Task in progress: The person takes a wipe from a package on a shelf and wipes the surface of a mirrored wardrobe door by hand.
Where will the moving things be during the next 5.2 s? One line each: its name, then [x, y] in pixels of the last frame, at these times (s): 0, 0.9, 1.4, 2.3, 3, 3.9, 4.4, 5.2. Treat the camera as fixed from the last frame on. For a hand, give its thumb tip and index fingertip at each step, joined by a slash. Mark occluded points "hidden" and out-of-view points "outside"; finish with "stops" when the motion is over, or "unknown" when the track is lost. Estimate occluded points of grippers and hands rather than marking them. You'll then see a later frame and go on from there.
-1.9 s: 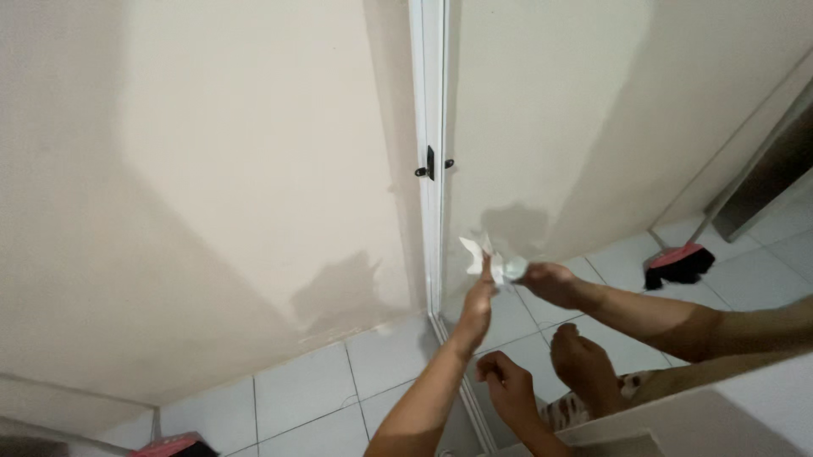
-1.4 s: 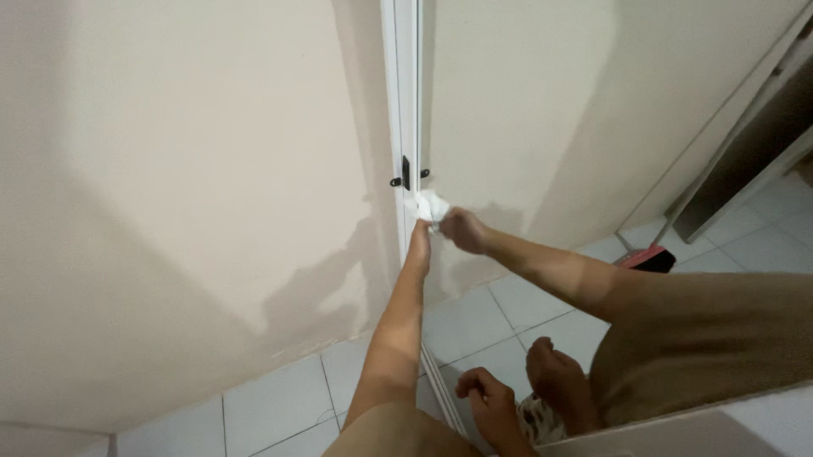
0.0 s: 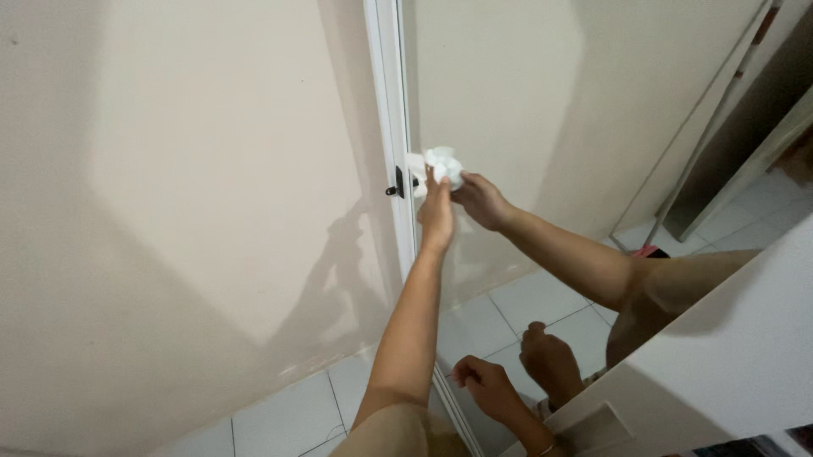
crumpled white wipe: [424, 171] [440, 168] [458, 328] [430, 257] [446, 344] [483, 338] [521, 303] [525, 301]
left hand: [442, 184]/[432, 171] [454, 186]/[453, 178] [447, 312]/[467, 313] [425, 254]/[436, 254] [443, 332]/[467, 333] [476, 344]/[499, 334] [541, 334]/[536, 323] [557, 335]/[531, 304]
right hand: [471, 379]/[460, 379] [476, 372]/[465, 361] [472, 377]/[464, 369] [472, 403]/[461, 395] [473, 410]/[463, 402] [517, 428]/[499, 420] [616, 455]/outside [601, 449]/[588, 448]

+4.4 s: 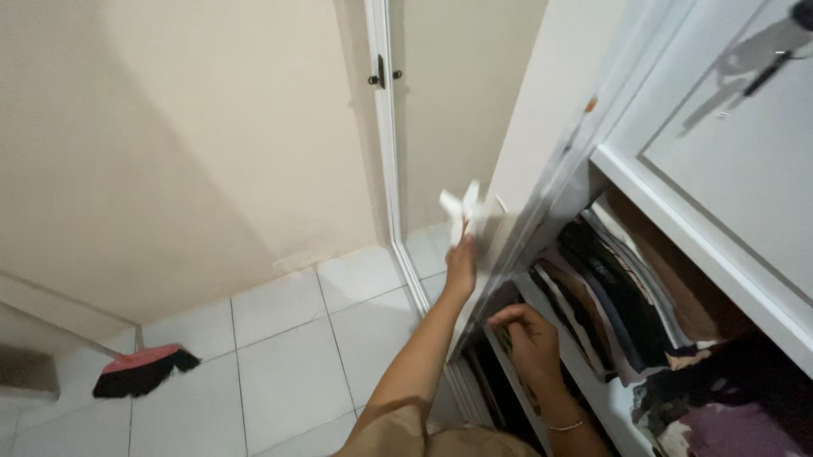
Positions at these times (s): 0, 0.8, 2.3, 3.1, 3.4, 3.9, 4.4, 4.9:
crumpled white wipe: [456, 213] [455, 205] [434, 300] [415, 270] [432, 266] [424, 293] [425, 307] [412, 256]
left hand: [469, 237]/[471, 233] [478, 232]/[461, 210] [432, 307]/[441, 307] [409, 278]/[429, 268] [428, 287]/[436, 268] [427, 305]/[429, 290] [432, 325]/[429, 306] [425, 275]/[421, 254]
right hand: [510, 316]/[498, 319] [503, 317]/[492, 316] [474, 348]/[472, 341] [422, 302]/[424, 285] [457, 324]/[452, 312] [458, 340]/[468, 337] [459, 349]/[470, 341] [459, 351]/[473, 344]

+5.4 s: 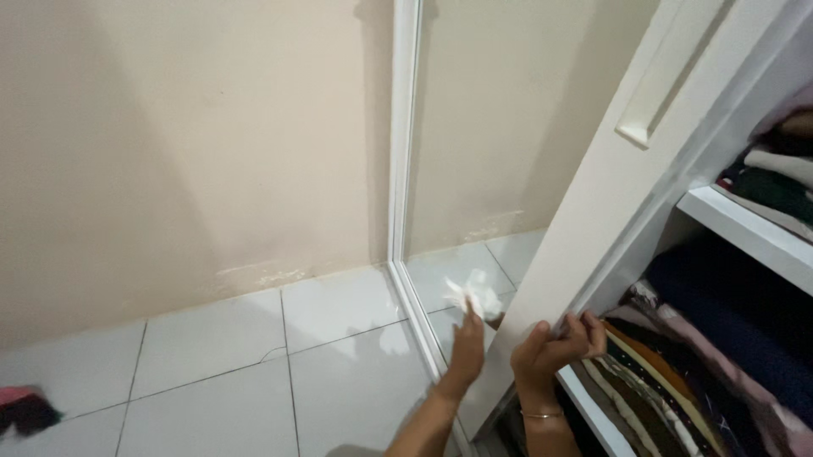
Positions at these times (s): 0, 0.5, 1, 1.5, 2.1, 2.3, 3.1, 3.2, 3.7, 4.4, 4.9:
crumpled white wipe: [464, 296] [506, 193] [473, 268] [432, 230] [465, 150] [438, 238] [421, 159] [416, 179] [453, 276] [411, 162] [425, 177]
left hand: [480, 315]/[467, 293] [541, 261]/[518, 211] [502, 318]/[482, 281] [448, 240]/[440, 229] [499, 191]/[494, 181] [461, 247]/[457, 239] [446, 168]/[449, 165] [437, 185]/[442, 182] [468, 276]/[470, 280] [423, 160]/[431, 164] [455, 203]/[450, 176]
right hand: [543, 322]/[567, 317] [547, 320]/[572, 315] [541, 319]/[565, 315] [531, 320]/[568, 313] [533, 314]/[566, 308] [530, 316]/[557, 312] [536, 319]/[571, 324] [535, 320]/[579, 323] [486, 287]/[485, 277] [507, 217]/[462, 215] [489, 235]/[449, 228]

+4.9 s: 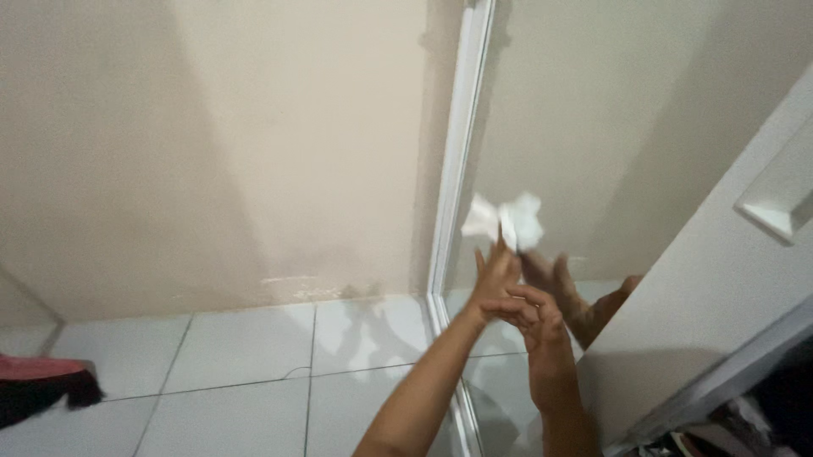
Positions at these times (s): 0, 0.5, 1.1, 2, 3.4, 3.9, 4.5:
crumpled white wipe: [486, 220] [458, 186] [490, 126] [473, 217] [520, 317] [520, 195] [546, 192]
left hand: [517, 255]/[514, 222] [479, 184]/[472, 184] [532, 156]/[522, 126] [502, 244]/[494, 221] [541, 365]/[539, 336] [546, 235]/[536, 209] [570, 243]/[568, 206]
right hand: [559, 316]/[509, 292] [525, 323]/[518, 284] [547, 330]/[526, 296] [560, 337]/[528, 307] [547, 419]/[548, 416] [564, 407]/[563, 407] [548, 405]/[550, 383]

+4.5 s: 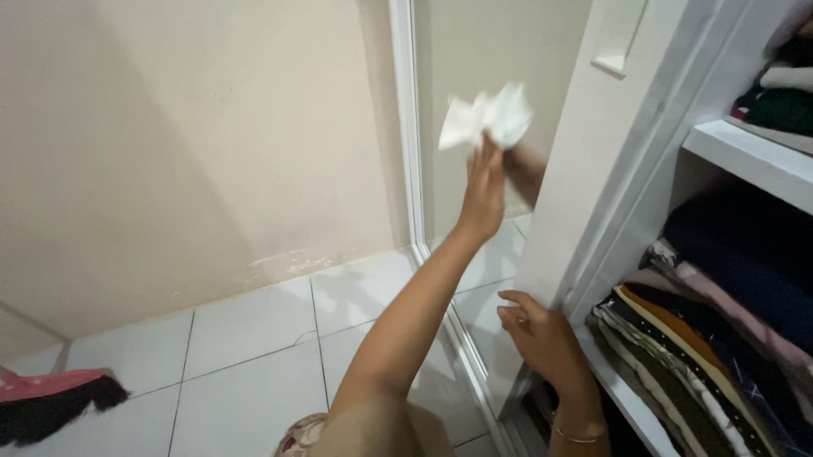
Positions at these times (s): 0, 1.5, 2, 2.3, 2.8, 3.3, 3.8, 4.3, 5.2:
crumpled white wipe: [467, 122] [482, 230] [453, 191] [463, 241] [504, 201] [493, 139] [455, 256] [490, 188] [470, 316]
left hand: [495, 163]/[492, 133] [508, 264]/[504, 246] [485, 200]/[475, 191] [486, 244]/[481, 241] [537, 266]/[531, 219] [533, 203]/[523, 162] [471, 261]/[470, 264] [514, 243]/[508, 208] [482, 303]/[502, 308]
right hand: [502, 314]/[503, 296] [519, 304]/[511, 301] [523, 309]/[516, 307] [523, 306]/[515, 304] [524, 313]/[519, 309] [519, 312]/[513, 310] [522, 316]/[515, 314] [519, 321]/[511, 318] [524, 327]/[513, 323]

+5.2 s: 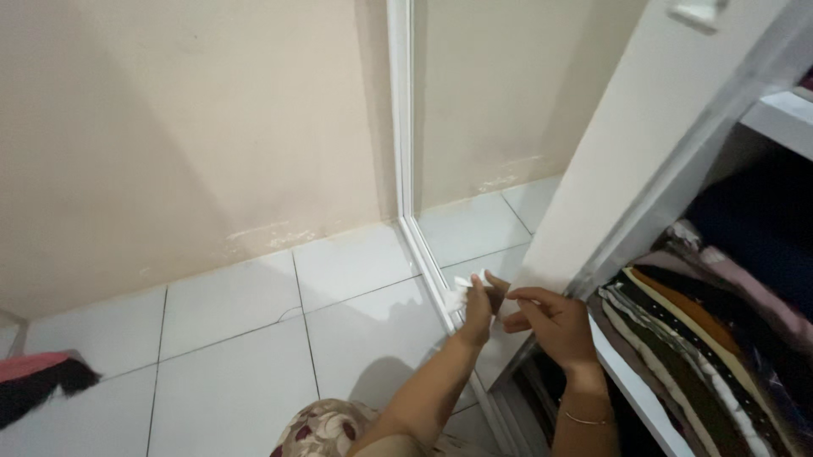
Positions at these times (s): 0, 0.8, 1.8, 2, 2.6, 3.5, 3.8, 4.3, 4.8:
crumpled white wipe: [462, 289] [467, 283] [463, 185] [459, 95] [442, 198] [428, 180] [408, 126] [446, 282] [470, 334]
left hand: [475, 278]/[494, 282] [499, 299]/[500, 293] [503, 220]/[484, 197] [497, 133]/[485, 108] [468, 218]/[463, 206] [445, 192]/[446, 187] [424, 137]/[419, 137] [455, 283]/[462, 287] [471, 335]/[487, 346]
right hand: [521, 300]/[509, 295] [527, 286]/[514, 286] [507, 274]/[511, 246] [504, 281]/[500, 263] [496, 286]/[499, 255] [473, 280]/[468, 257] [471, 285]/[462, 267] [474, 309]/[466, 293] [512, 337]/[503, 327]

